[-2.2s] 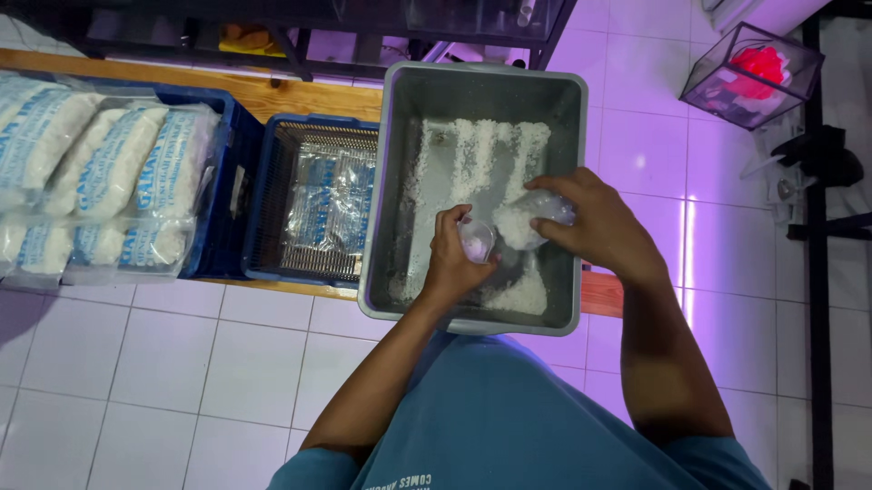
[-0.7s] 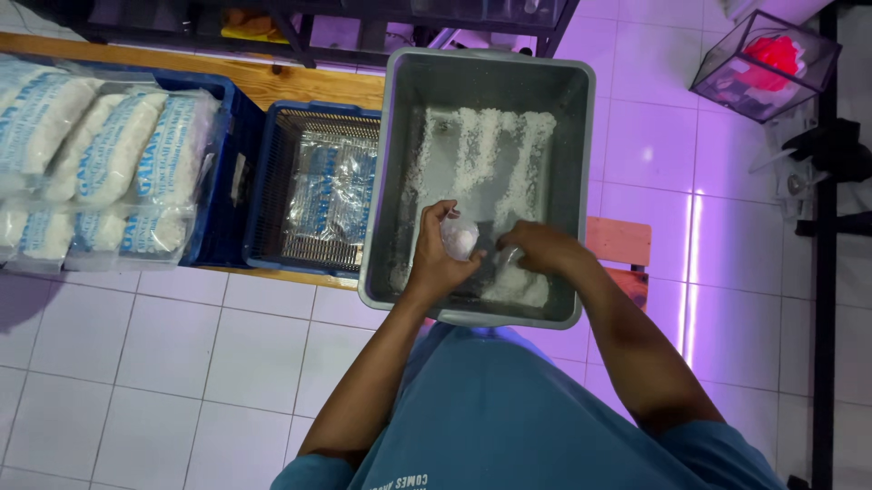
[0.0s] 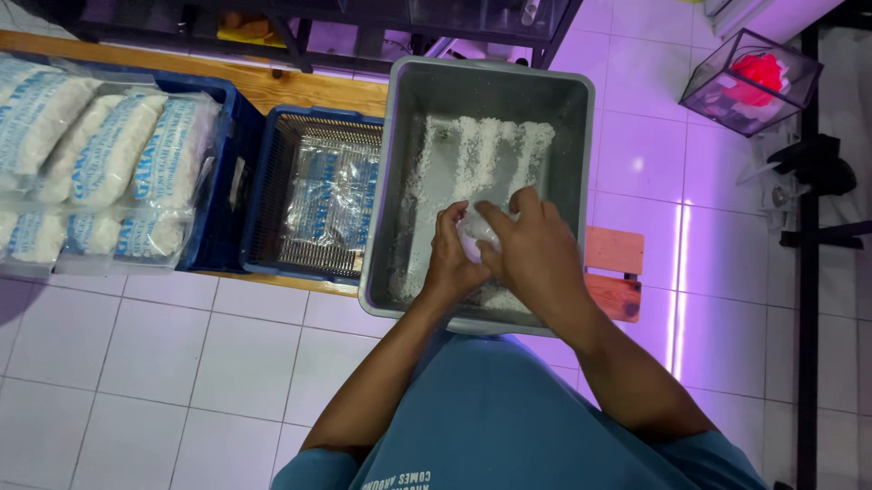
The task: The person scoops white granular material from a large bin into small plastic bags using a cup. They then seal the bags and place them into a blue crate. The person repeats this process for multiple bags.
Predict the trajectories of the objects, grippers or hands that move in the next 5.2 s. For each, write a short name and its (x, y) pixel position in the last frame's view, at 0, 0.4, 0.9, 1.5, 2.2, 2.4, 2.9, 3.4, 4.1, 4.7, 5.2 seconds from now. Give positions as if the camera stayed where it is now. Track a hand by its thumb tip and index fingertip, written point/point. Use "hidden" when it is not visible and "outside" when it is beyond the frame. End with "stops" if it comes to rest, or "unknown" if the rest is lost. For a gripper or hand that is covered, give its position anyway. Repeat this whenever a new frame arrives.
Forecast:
clear plastic cup: (490, 226) (509, 212) (505, 258) (516, 229) stops
clear zip bag with blue lettering: (471, 241) (467, 241) (462, 241) (462, 259) stops
left hand: (487, 251)/(466, 206) (484, 256)/(456, 207) (473, 249)/(456, 196) (436, 247)/(434, 239) (438, 240)/(438, 242) (453, 244)/(452, 242) (448, 244)/(446, 245) (449, 242)/(445, 248) (454, 252)/(456, 257) (459, 253)/(458, 251) (461, 249)/(459, 254)
right hand: (486, 244)/(482, 209) (516, 219)/(517, 180) (484, 267)/(478, 232) (494, 244)/(493, 229) (484, 240)/(481, 233) (479, 245)/(479, 241) (486, 244)/(484, 244) (476, 246)/(474, 247) (476, 245)/(474, 254) (492, 246)/(494, 252) (475, 251)/(478, 250)

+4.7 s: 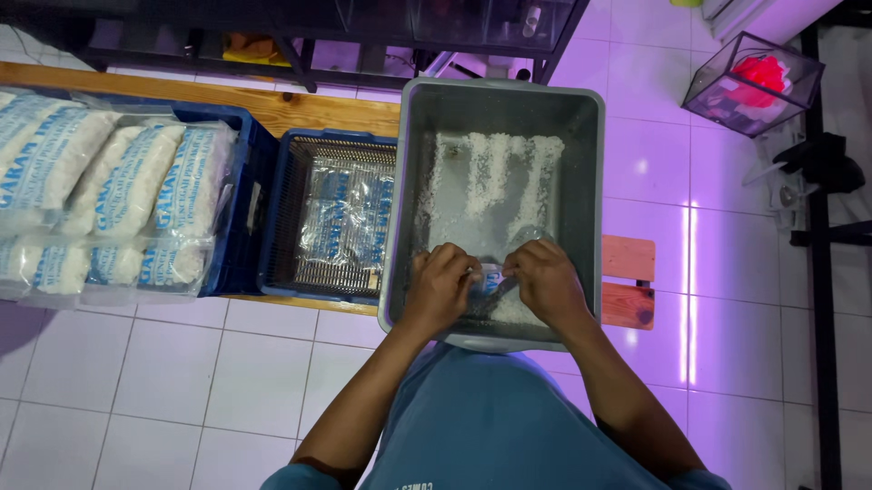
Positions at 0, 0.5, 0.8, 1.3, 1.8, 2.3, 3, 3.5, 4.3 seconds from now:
clear zip bag with blue lettering: (488, 280) (484, 285) (488, 286) (478, 288) (478, 266) (438, 225) (302, 233) (160, 189) (65, 205)
left hand: (477, 274)/(476, 272) (479, 270)/(477, 275) (480, 277)/(479, 277) (465, 273)/(469, 283) (483, 293)/(477, 249) (448, 259)/(428, 232) (282, 224)/(280, 228) (168, 234)/(153, 205) outside/(8, 218)
right hand: (509, 265)/(511, 271) (493, 272)/(496, 271) (506, 262)/(506, 275) (487, 269)/(491, 279) (496, 240)/(504, 229) (441, 267)/(442, 251) (327, 318)/(335, 265) (177, 254)/(193, 229) (95, 230)/(116, 210)

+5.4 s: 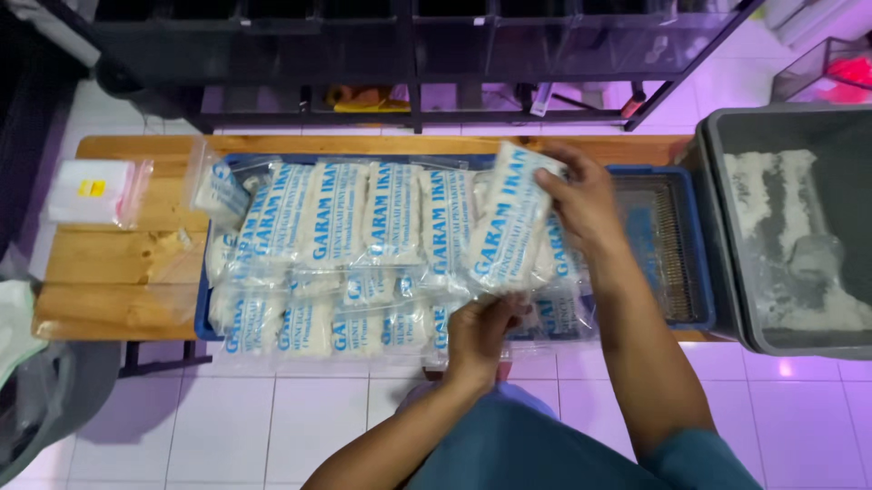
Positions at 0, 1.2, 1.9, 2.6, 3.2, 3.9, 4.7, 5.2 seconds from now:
clear plastic cup: (815, 259) (815, 259) (815, 259) (815, 259) outside outside outside outside
large gray plastic bin: (811, 231) (811, 231) (811, 231) (811, 231) (811, 231) (811, 231) outside outside
left hand: (519, 295)/(522, 306) (597, 309)/(602, 328) (653, 244)/(660, 232) (856, 265)/(840, 232) (818, 256)/(811, 241) (825, 235)/(825, 221) (808, 224)/(776, 228) (796, 232)/(770, 234)
right hand: (531, 174)/(548, 145) (600, 216)/(592, 211) (716, 278)/(702, 239) (816, 239)/(828, 218) (825, 267)/(819, 241) (854, 223)/(848, 210) outside outside

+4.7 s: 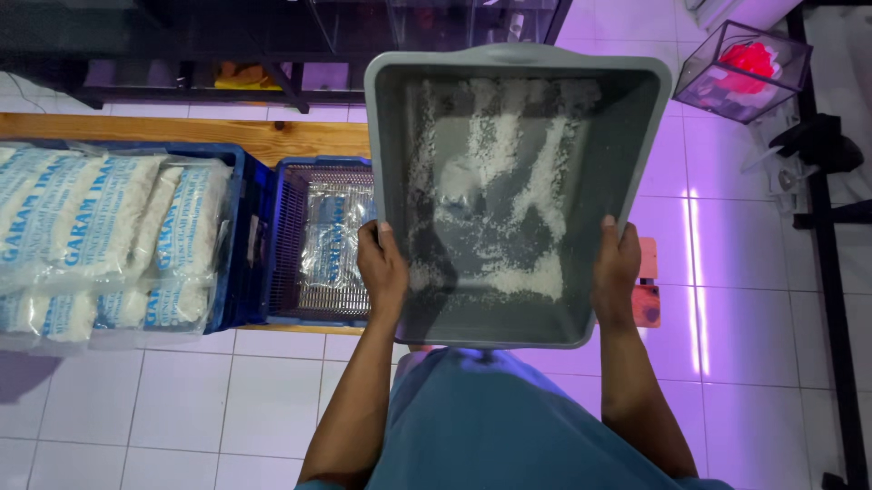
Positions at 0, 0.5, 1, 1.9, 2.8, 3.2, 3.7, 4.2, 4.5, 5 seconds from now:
clear plastic cup: (459, 188) (459, 188) (459, 188) (448, 298) (443, 178) (428, 145) (425, 198) (460, 229) (482, 154) (478, 157)
large gray plastic bin: (507, 199) (504, 203) (497, 223) (490, 228) (492, 228) (497, 225) (490, 227) stops
left hand: (382, 224)/(384, 226) (381, 232)/(382, 232) (390, 219)/(388, 231) (406, 224)/(383, 229) (395, 227)/(382, 229) (401, 230)/(381, 222) (437, 235)/(420, 205) (448, 227)/(451, 212) (469, 166)/(469, 149) (463, 170)/(466, 153)
right hand: (611, 219)/(606, 227) (607, 223)/(602, 235) (581, 225)/(591, 233) (440, 302)/(458, 279) (457, 180)/(457, 162) (436, 164)/(438, 149) (448, 234)/(433, 187) (474, 266)/(459, 238) (494, 176)/(486, 140) (488, 173)/(475, 144)

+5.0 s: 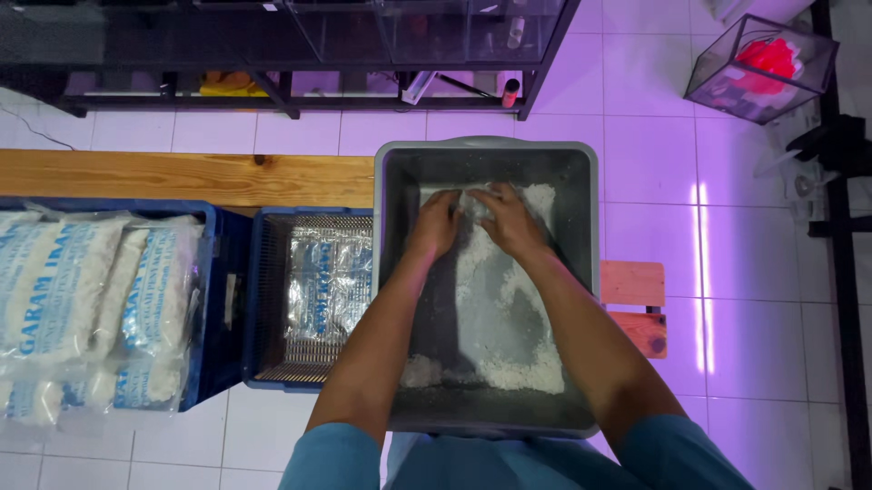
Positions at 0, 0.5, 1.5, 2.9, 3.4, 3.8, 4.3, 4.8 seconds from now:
clear plastic cup: (473, 207) (459, 314) (507, 195) (525, 216) (522, 185) (520, 196) (508, 332) (535, 257)
left hand: (458, 210)/(461, 192) (455, 330)/(454, 299) (494, 208)/(494, 181) (508, 231)/(507, 202) (510, 203)/(509, 176) (511, 211)/(514, 185) (502, 350)/(496, 312) (513, 273)/(524, 236)
right hand: (485, 218)/(470, 188) (472, 333)/(459, 301) (506, 208)/(511, 186) (518, 227)/(523, 194) (518, 202)/(522, 177) (518, 211)/(519, 186) (505, 342)/(500, 310) (535, 271)/(537, 242)

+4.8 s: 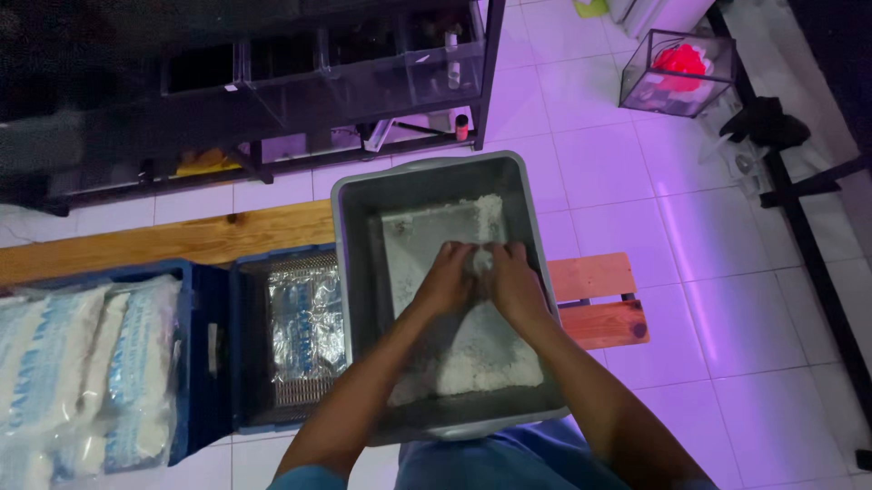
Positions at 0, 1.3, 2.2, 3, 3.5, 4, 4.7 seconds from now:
clear plastic cup: (481, 261) (466, 226) (497, 332) (452, 221) (454, 212) (459, 254) (478, 360)
left hand: (470, 282)/(473, 246) (482, 223)/(478, 204) (498, 353)/(501, 325) (456, 237)/(451, 202) (453, 219)/(457, 195) (462, 261)/(470, 239) (485, 382)/(481, 349)
right hand: (488, 276)/(485, 249) (478, 235)/(471, 220) (497, 345)/(498, 336) (464, 230)/(461, 220) (466, 219)/(465, 204) (460, 280)/(469, 246) (479, 389)/(486, 369)

